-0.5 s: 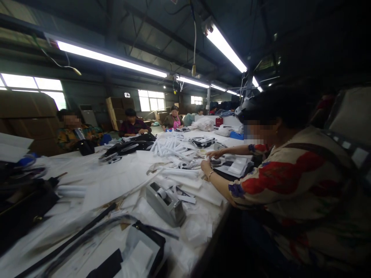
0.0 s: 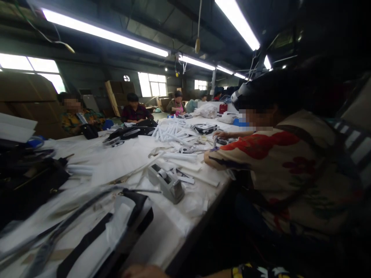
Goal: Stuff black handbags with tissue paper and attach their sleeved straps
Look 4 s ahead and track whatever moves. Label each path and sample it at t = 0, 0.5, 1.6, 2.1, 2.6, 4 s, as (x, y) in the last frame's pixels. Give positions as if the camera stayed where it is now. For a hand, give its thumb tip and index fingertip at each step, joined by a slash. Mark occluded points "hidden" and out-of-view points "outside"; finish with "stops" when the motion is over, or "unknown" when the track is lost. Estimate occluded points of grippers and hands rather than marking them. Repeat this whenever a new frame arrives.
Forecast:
black handbag wrapped in white foam: hidden (82, 266) (73, 257) (70, 258) (64, 254) (128, 252)

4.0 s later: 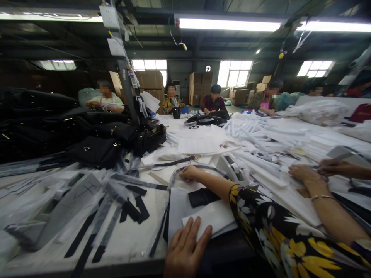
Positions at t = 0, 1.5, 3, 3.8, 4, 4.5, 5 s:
black handbag wrapped in white foam: (200, 210) (208, 206) (202, 213) (207, 210) stops
left hand: (198, 243)/(211, 229) (203, 242)/(207, 232) (199, 242)/(209, 225) (195, 244)/(195, 231) (194, 242)/(193, 233) (192, 245)/(196, 234) (191, 247)/(200, 234)
right hand: (178, 173)/(179, 174) (197, 233)/(184, 212) (185, 188)/(184, 188) (195, 231)/(193, 230) (196, 235)/(195, 235) (203, 247)/(197, 246) (188, 200)/(191, 200)

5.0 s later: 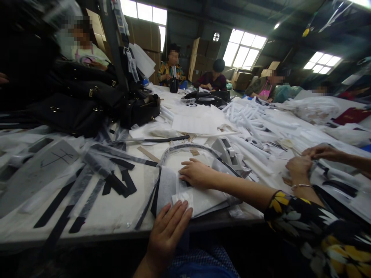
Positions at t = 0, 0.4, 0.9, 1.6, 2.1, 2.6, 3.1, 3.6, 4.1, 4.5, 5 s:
small piece of white tissue paper: hidden hidden hidden (208, 256) (184, 205) (182, 203) (182, 197) (183, 195) stops
right hand: (179, 178)/(181, 178) (180, 178)/(175, 174) (190, 240)/(182, 241) (216, 255)/(199, 253) (187, 199)/(181, 200) (179, 195)/(183, 194) (179, 187)/(180, 179) (234, 152)/(237, 159) (245, 149)/(242, 156) (257, 173)/(252, 176) (257, 178)/(253, 177)

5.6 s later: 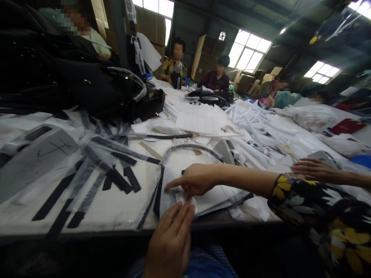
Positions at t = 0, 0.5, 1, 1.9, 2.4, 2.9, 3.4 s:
black handbag wrapped in white foam: (200, 197) (200, 197) (200, 197) (200, 197) (200, 197) (205, 180) (201, 191)
right hand: (188, 196)/(165, 189) (180, 192)/(161, 181) (174, 168)/(164, 157) (171, 173)/(171, 169) (251, 138)/(253, 137) unknown

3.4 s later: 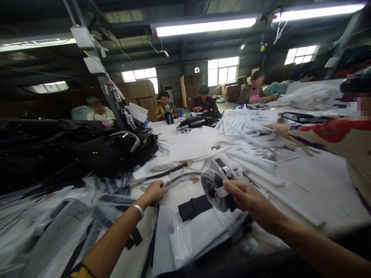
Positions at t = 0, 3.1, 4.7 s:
black handbag wrapped in white foam: (200, 225) (170, 226) (170, 226)
coiled strap in plastic sleeve: (216, 188) (155, 180) (158, 180)
left hand: (169, 185)/(167, 186) (153, 190)/(142, 171) (155, 189)/(152, 171)
right hand: (223, 180)/(222, 196) (246, 190)/(248, 185) unknown

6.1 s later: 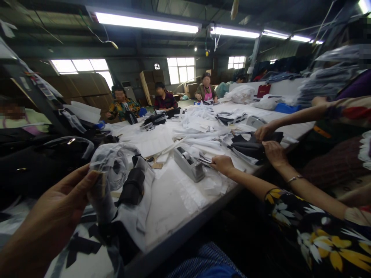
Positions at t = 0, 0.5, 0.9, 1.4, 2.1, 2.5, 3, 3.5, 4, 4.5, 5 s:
coiled strap in plastic sleeve: (110, 167) (108, 167) (111, 165) (120, 162) (122, 163) (123, 164) (129, 160) (129, 164) (135, 161) (136, 162) (142, 156)
cardboard strip: (208, 155) (212, 156) (184, 166) (134, 163) (113, 167) (126, 166) (122, 167) (118, 170) (124, 174) (125, 173) (131, 168)
left hand: (105, 173)/(103, 167) (105, 173)/(102, 166) (103, 168)/(106, 161) (117, 168)/(118, 159) (113, 170)/(86, 156) (117, 172)/(109, 158) (129, 177)/(122, 164) (114, 176)/(119, 178) (116, 192)/(124, 170) (126, 187)/(120, 168) (135, 172)/(132, 166)
right hand: (211, 166)/(214, 164) (214, 158)/(214, 162) (183, 168)/(184, 174) (127, 169)/(127, 175) (115, 162)/(119, 172) (138, 157)/(130, 166) (128, 176)/(124, 174) (123, 181)/(120, 177) (131, 171)/(133, 183) (129, 176)/(124, 178) (140, 171)/(132, 167)

